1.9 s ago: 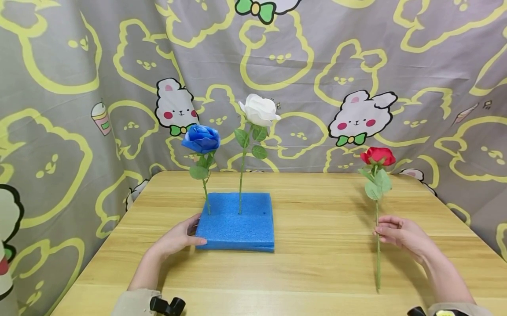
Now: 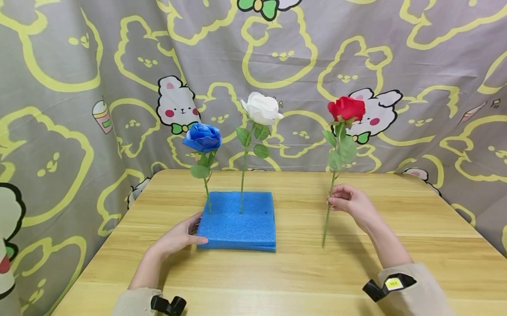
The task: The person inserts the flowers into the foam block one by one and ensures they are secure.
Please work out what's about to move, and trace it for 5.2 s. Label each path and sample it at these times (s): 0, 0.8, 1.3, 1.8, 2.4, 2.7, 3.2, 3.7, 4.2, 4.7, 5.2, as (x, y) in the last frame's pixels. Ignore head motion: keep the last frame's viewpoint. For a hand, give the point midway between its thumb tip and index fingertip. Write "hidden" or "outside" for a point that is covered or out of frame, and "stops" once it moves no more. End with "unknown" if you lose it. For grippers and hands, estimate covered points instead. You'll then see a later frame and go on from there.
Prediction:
red artificial rose: (337, 157) (313, 140) (301, 136) (291, 136) (279, 138) (276, 139) (274, 147) (273, 149) (271, 154) (269, 154) hidden
right hand: (331, 199) (303, 182) (291, 179) (281, 177) (272, 179) (269, 180) (269, 185) (268, 186) (267, 190) (266, 191) unknown

